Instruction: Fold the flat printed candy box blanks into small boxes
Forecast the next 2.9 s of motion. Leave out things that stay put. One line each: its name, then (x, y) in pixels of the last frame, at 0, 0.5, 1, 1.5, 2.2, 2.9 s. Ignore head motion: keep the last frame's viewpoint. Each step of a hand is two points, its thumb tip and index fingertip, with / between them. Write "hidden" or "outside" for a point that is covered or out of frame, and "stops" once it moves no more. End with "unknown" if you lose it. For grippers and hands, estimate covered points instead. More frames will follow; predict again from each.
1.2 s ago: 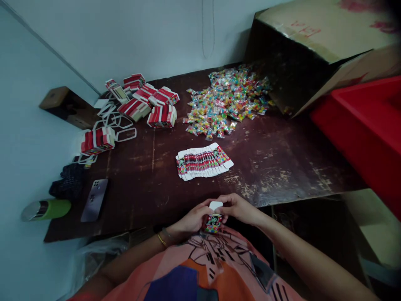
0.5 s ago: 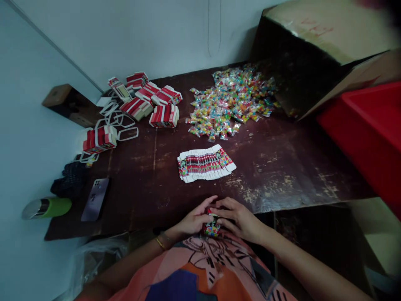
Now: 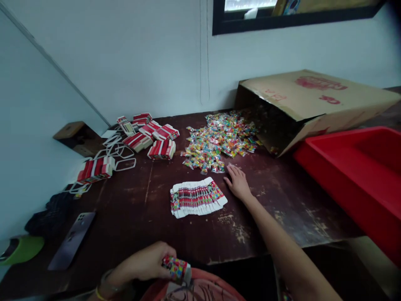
small colorful printed candy box: (177, 268) (207, 226) (211, 241) (215, 247) (212, 247) (212, 242)
left hand: (172, 277)/(175, 270) (213, 236)/(212, 229) (218, 258)/(218, 235) (216, 240)/(223, 242) (219, 246)/(224, 236) (219, 250)/(224, 241)
right hand: (226, 178)/(226, 168) (233, 258)/(225, 250) (216, 232)/(212, 233) (215, 244)/(213, 233) (218, 237)/(212, 231) (219, 234)/(215, 233)

